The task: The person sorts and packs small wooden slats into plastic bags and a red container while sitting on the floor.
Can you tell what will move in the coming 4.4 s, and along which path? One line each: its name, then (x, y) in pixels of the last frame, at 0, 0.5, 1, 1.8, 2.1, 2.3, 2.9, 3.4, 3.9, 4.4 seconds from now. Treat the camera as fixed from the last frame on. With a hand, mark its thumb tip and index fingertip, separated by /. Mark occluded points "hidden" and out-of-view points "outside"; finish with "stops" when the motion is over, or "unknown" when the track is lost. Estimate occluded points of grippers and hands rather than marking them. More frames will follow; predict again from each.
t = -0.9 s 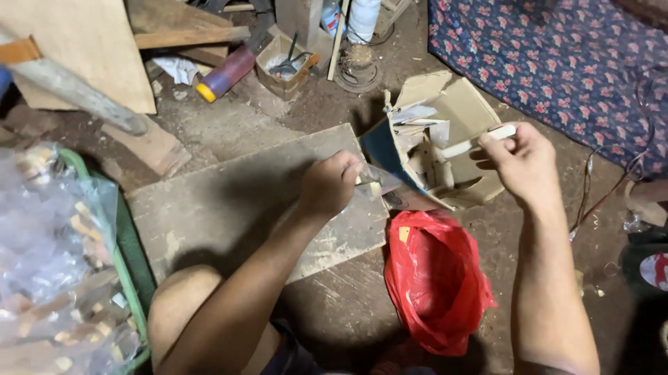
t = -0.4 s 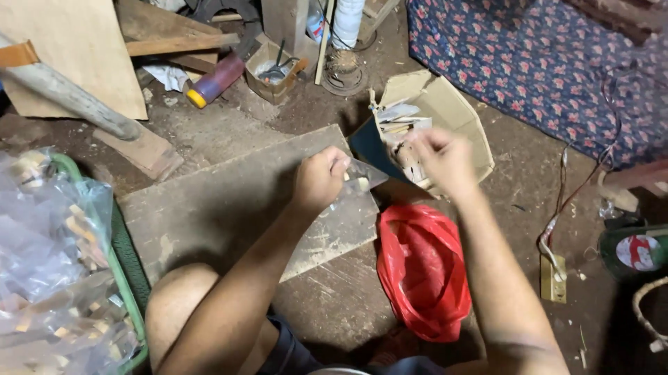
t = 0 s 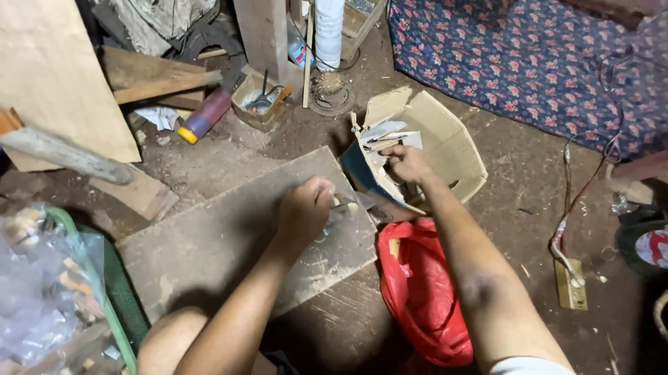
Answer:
clear plastic bag of wooden slats: (342, 208) (337, 209) (338, 205) (314, 200) (318, 186) (286, 175) (266, 193) (233, 199) (163, 241) outside
small flat wooden slat: hidden (393, 172) (363, 180) hidden hidden hidden hidden hidden hidden hidden
left hand: (331, 190)/(330, 195) (331, 190)/(332, 196) (331, 187)/(332, 185) (301, 177)/(300, 165) (292, 205)/(305, 186) (282, 202)/(288, 194) (267, 213)/(270, 191) (258, 221)/(232, 182) (127, 213)/(92, 183) outside
right hand: (393, 159)/(386, 154) (389, 182)/(384, 176) (384, 176)/(380, 162) (332, 181)/(329, 176) (359, 129)/(351, 105) (320, 161)/(322, 127) (318, 226)/(301, 197) (314, 212)/(288, 210) (230, 232)/(219, 236) (26, 309)/(29, 301)

